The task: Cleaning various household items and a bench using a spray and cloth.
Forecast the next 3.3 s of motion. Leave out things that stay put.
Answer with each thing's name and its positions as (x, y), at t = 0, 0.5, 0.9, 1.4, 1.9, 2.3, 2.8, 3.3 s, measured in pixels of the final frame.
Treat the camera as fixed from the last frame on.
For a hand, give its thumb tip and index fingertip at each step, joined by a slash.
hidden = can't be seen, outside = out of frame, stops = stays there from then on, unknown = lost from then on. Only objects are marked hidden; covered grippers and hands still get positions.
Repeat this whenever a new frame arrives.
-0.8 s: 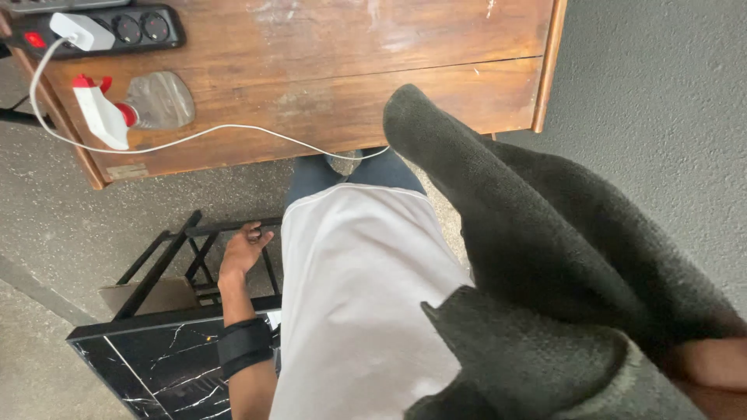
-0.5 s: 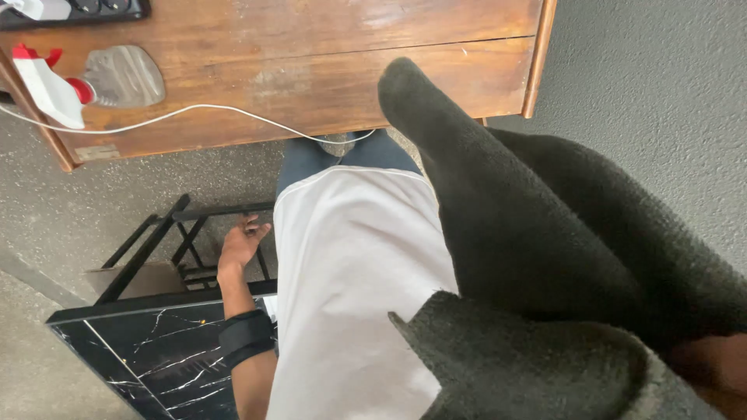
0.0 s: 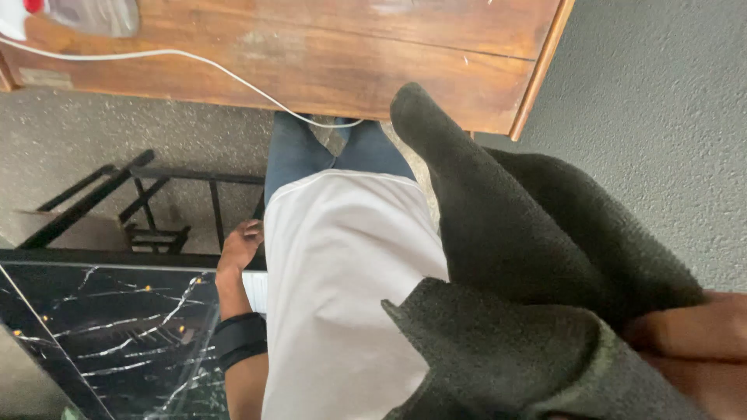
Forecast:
dark green cloth: (531, 280) (366, 216) (241, 240) (153, 152) (109, 50) (111, 54) outside outside
clear spray bottle with white and red trigger: (70, 12) (70, 12) (70, 12) (70, 12) (70, 12) outside outside outside
left hand: (262, 233)/(254, 219) (266, 258)/(257, 250) (201, 243)/(187, 231) (170, 271)/(162, 263) (136, 269)/(132, 265) (50, 253)/(46, 247) outside outside
right hand: (496, 211)/(511, 118) (383, 275)/(406, 229) (235, 236)/(247, 229) (92, 129)/(94, 67) outside outside outside outside

